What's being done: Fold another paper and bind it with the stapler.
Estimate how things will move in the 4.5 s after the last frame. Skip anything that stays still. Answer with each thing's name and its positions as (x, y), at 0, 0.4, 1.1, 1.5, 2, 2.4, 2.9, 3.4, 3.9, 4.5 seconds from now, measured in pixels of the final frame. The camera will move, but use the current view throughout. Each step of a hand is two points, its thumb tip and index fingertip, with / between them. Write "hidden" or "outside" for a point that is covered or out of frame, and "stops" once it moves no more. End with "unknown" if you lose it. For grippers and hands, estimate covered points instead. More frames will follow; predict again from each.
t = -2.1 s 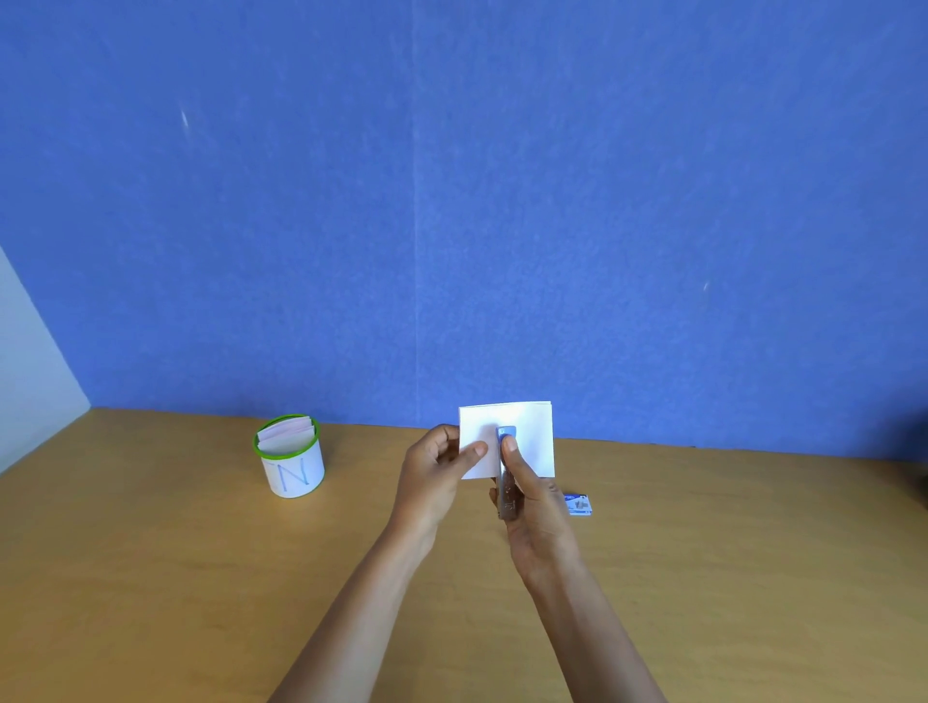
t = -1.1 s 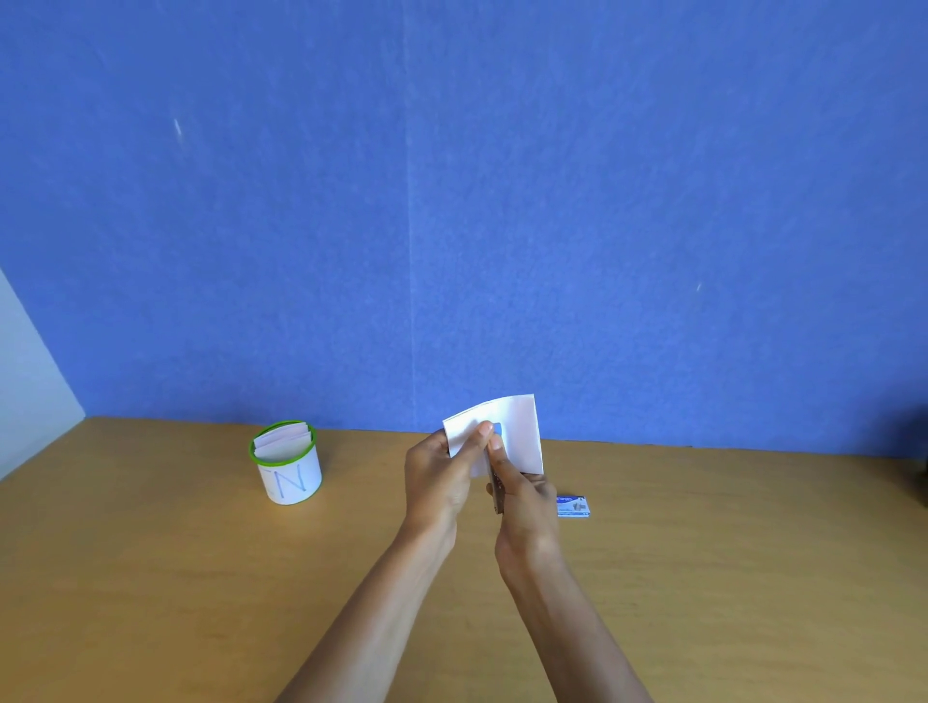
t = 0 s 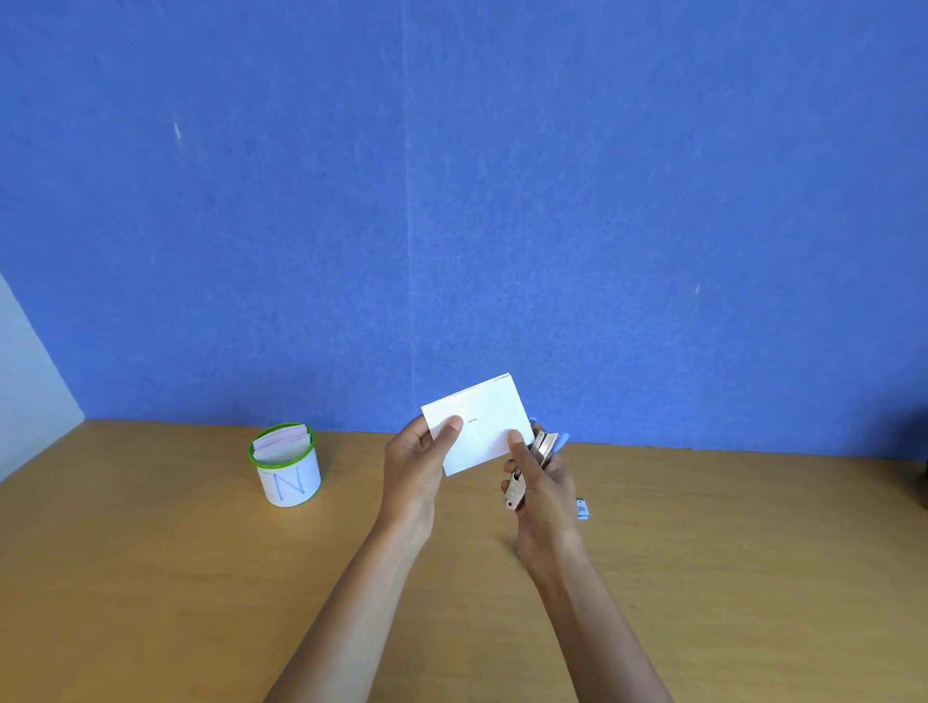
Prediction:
folded white paper: (477, 423) (469, 423) (474, 420) (481, 426) (487, 408) (470, 381) (470, 405) (452, 410) (459, 425) (452, 432)
metal stapler with lavender-blue tip: (534, 468) (532, 472) (596, 517) (606, 540) (604, 547) (602, 550) (615, 566) stops
left hand: (461, 421)/(466, 413) (461, 424)/(458, 416) (434, 447)/(467, 423) (444, 431)/(464, 409) (450, 420)/(459, 390) (442, 402)/(450, 397) (446, 408)/(454, 417) (444, 415)/(444, 411) (456, 429)/(460, 429) (451, 421)/(455, 421)
right hand: (509, 431)/(509, 427) (512, 440)/(510, 441) (599, 491)/(580, 494) (605, 549)/(608, 519) (606, 556)/(609, 527) (599, 555)/(609, 529) (529, 420)/(521, 410) (493, 431)/(492, 424) (472, 420)/(476, 425) (464, 437)/(469, 439)

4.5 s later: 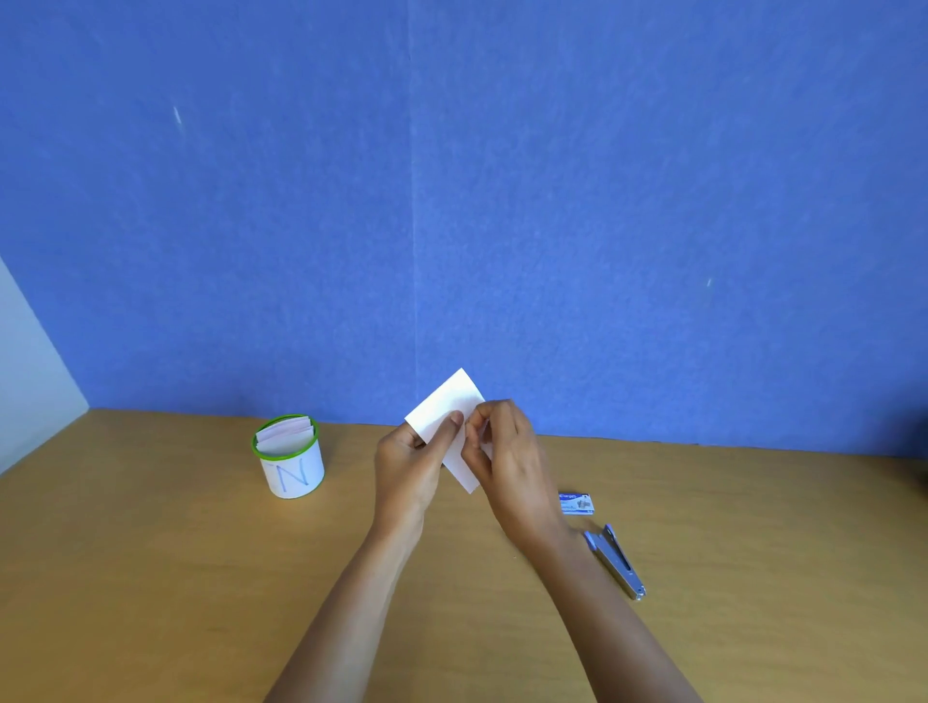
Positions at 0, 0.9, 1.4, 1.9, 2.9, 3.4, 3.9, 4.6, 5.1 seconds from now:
folded white paper: (457, 426) (414, 486) (385, 528) (386, 512) (391, 475) (432, 435) (464, 421) (489, 429) (484, 426)
metal stapler with lavender-blue tip: (615, 562) (615, 562) (615, 562) (615, 562) (603, 553) (543, 520) (479, 505) (494, 478) (487, 481)
left hand: (455, 415)/(459, 416) (412, 473)/(396, 503) (379, 519)/(374, 520) (376, 527)/(373, 524) (389, 490)/(380, 490) (420, 444)/(417, 433) (444, 431)/(457, 431) (467, 434)/(474, 428) (493, 438)/(477, 424)
right hand: (468, 432)/(474, 434) (398, 418)/(392, 414) (326, 423)/(318, 421) (331, 410)/(319, 404) (605, 564)/(599, 539) (543, 509)/(531, 499) (478, 473)/(460, 474) (483, 449)/(470, 443) (477, 449)/(464, 450)

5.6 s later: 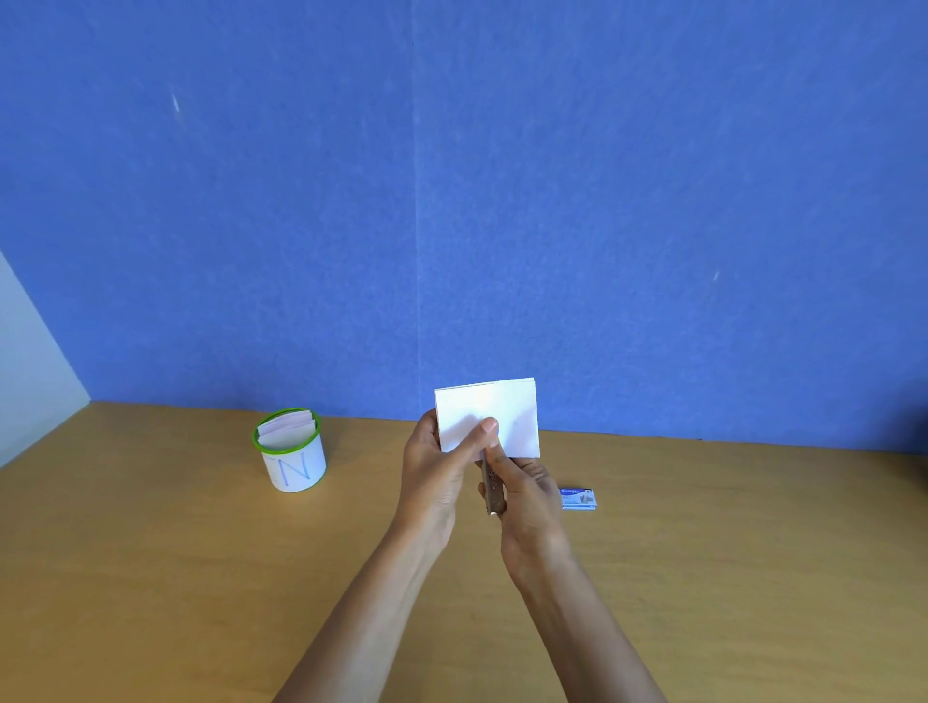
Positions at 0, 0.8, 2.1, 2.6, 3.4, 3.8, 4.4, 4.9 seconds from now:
folded white paper: (487, 417) (451, 422) (479, 420) (501, 389) (481, 390) (363, 375) (274, 394) (284, 410)
metal stapler with lavender-blue tip: (493, 473) (594, 509) (611, 556) stops
left hand: (491, 422)/(478, 411) (448, 426)/(439, 419) (460, 414)/(469, 411) (457, 370)/(464, 376) (454, 389)/(465, 382) (331, 371)/(335, 364) (246, 385)/(253, 377) (263, 393)/(273, 389)
right hand: (484, 435)/(474, 450) (585, 505)/(586, 504) (505, 443)/(518, 410) (519, 408)/(518, 389) (519, 419)/(493, 389) (495, 521)/(490, 493) (481, 605)/(487, 565) (484, 598)/(490, 559)

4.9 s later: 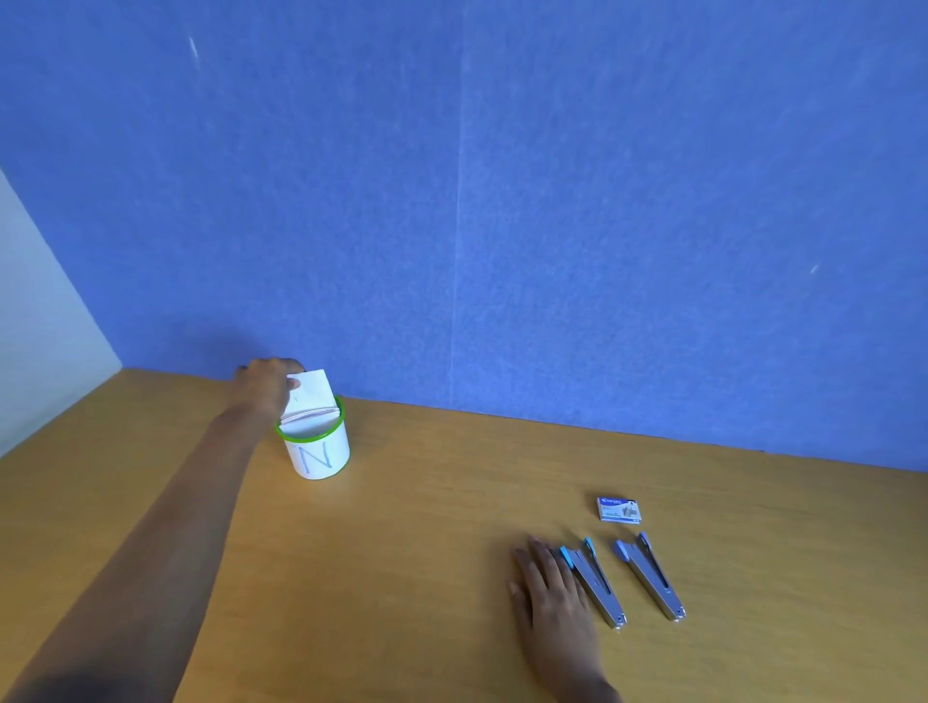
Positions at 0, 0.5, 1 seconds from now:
folded white paper: (307, 394) (321, 410) (325, 408)
left hand: (286, 376)/(297, 371) (299, 414)/(315, 395) (343, 426)/(315, 403)

